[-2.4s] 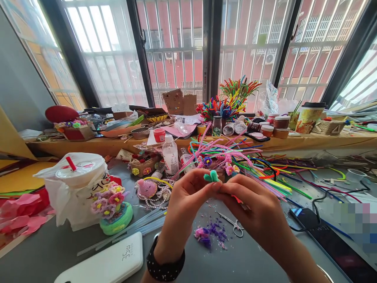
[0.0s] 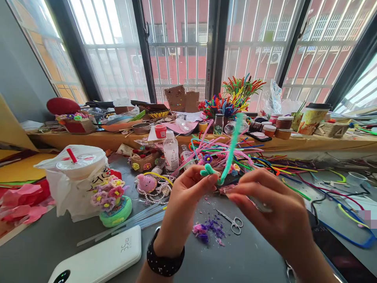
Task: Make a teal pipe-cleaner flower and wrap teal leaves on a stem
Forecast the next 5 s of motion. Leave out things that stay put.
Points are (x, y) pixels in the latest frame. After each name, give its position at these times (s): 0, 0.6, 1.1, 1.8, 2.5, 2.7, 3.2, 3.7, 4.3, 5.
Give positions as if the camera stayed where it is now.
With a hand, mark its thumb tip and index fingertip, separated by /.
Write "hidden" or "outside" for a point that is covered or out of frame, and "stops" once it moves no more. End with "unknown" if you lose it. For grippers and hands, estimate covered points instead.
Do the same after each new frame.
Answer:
teal pipe cleaner: (216, 175) (225, 182) (227, 185) (229, 185) (229, 191) (230, 188) (239, 179) (242, 183) (243, 181) (238, 182)
left hand: (219, 176)/(212, 175) (233, 194)/(227, 193) (224, 181)/(222, 177) (233, 196)/(224, 182) (229, 199)/(219, 178) (232, 201)/(221, 172) (229, 192)/(235, 187) (228, 196)/(241, 192) (232, 193)/(238, 193) (241, 189)/(237, 184)
right hand: (235, 196)/(234, 201) (232, 187)/(235, 195) (232, 182)/(237, 187) (233, 184)/(239, 189) (229, 192)/(230, 195) (235, 183)/(238, 186) (247, 177)/(250, 178) (251, 179)/(253, 182) (253, 175)/(252, 178) (246, 182)/(249, 194)

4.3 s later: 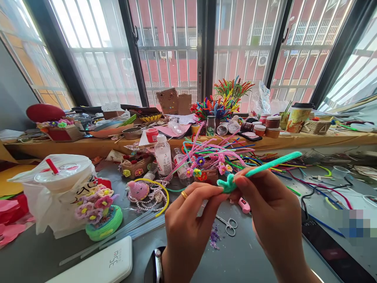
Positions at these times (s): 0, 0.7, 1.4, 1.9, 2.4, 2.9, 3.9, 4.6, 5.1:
teal pipe cleaner: (229, 184) (223, 185) (224, 193) (220, 196) (209, 183) (218, 187) (217, 188) stops
left hand: (219, 197)/(225, 196) (226, 193)/(223, 188) (220, 194)/(218, 201) (217, 195)/(216, 206) (212, 183)/(201, 177) (220, 192)/(205, 177) (218, 192)/(215, 191) (209, 185)/(205, 196) (207, 188)/(209, 202)
right hand: (238, 177)/(237, 181) (230, 186)/(233, 198) (226, 181)/(224, 193) (217, 190)/(220, 206) (236, 173)/(228, 179) (226, 181)/(227, 190) (221, 188)/(224, 196) (218, 195)/(220, 199) (215, 194)/(219, 209)

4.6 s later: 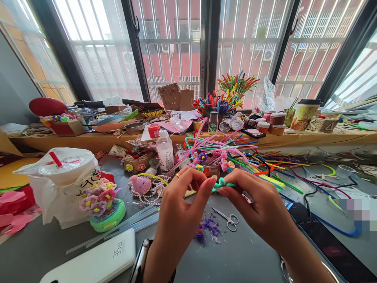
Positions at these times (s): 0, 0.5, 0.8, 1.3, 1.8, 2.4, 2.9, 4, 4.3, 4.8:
teal pipe cleaner: (220, 185) (219, 183) (219, 181) (223, 181) (220, 193) (219, 189) (218, 188) (214, 181) (215, 178) (212, 175)
left hand: (213, 180)/(209, 191) (211, 183)/(213, 197) (212, 184)/(215, 196) (221, 194)/(219, 200) (217, 184)/(218, 184) (217, 186)/(215, 188) (224, 199)/(222, 194) (217, 187)/(218, 184) (219, 183)/(217, 182) (214, 176)/(213, 177)
right hand: (223, 191)/(224, 194) (220, 189)/(223, 205) (221, 184)/(226, 204) (228, 180)/(229, 194) (216, 194)/(222, 205) (225, 192)/(218, 189) (225, 190)/(220, 194) (229, 190)/(225, 189) (230, 193)/(225, 194) (230, 196)/(225, 192)

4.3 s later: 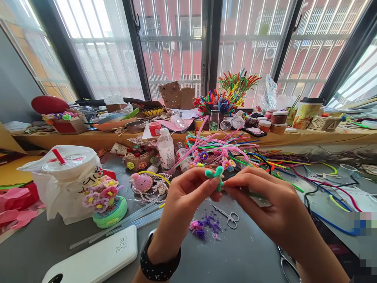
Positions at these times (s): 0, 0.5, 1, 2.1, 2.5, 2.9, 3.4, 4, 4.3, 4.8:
left hand: (220, 180)/(218, 180) (215, 173)/(214, 174) (217, 176)/(216, 174) (212, 170)/(209, 173) (217, 173)/(214, 176) (215, 173)/(213, 177) (216, 175)/(217, 176) (212, 172)/(216, 174) stops
right hand: (231, 190)/(226, 191) (231, 194)/(226, 189) (230, 197)/(233, 187) (225, 178)/(224, 172) (229, 182)/(222, 167) (229, 181)/(226, 177) (227, 183)/(221, 178) (226, 183)/(225, 177) (225, 183)/(221, 174) (228, 183)/(222, 173)

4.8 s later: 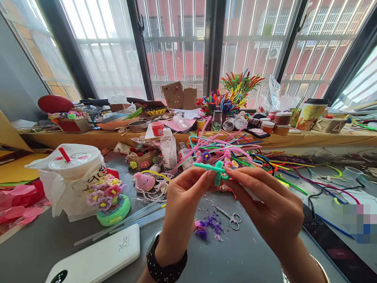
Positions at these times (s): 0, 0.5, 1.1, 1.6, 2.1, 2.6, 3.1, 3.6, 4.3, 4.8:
teal pipe cleaner: (218, 171) (220, 172) (220, 172) (221, 171) (218, 173) (220, 175) (222, 178) (223, 176) (238, 186) (223, 174)
left hand: (215, 171)/(218, 175) (218, 176)/(216, 173) (218, 174)/(217, 174) (230, 182)/(221, 169) (219, 174)/(217, 175) (220, 176)/(218, 176) (222, 178)/(221, 182) (226, 178)/(227, 178) (239, 191)/(235, 190) (225, 177)/(223, 179)
right hand: (232, 184)/(227, 173) (233, 184)/(228, 172) (228, 184)/(224, 172) (227, 184)/(227, 172) (228, 184)/(224, 173) (232, 186)/(224, 178) (235, 183)/(227, 185) (238, 176)/(239, 186) (242, 174)/(243, 179) (231, 183)/(232, 180)

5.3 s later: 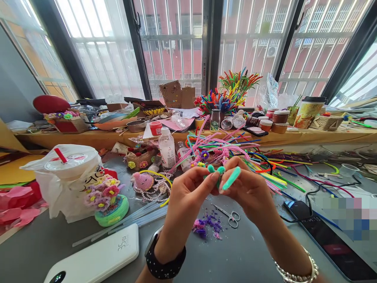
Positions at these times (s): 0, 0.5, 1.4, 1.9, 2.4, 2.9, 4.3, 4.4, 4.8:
teal pipe cleaner: (221, 175) (218, 173) (220, 174) (225, 183) (226, 179) (228, 179) (228, 170) stops
left hand: (221, 175)/(218, 178) (218, 173)/(214, 179) (221, 179)/(220, 180) (227, 192)/(227, 193) (226, 182)/(225, 179) (230, 187)/(229, 181) (221, 183)/(207, 186) (220, 183)/(205, 189) (219, 181)/(205, 199)
right hand: (220, 187)/(221, 192) (224, 186)/(225, 185) (222, 183)/(225, 182) (227, 185)/(228, 185) (230, 181)/(230, 178) (229, 185)/(229, 183) (235, 176)/(238, 177) (236, 176)/(237, 176) (234, 175)/(236, 174)

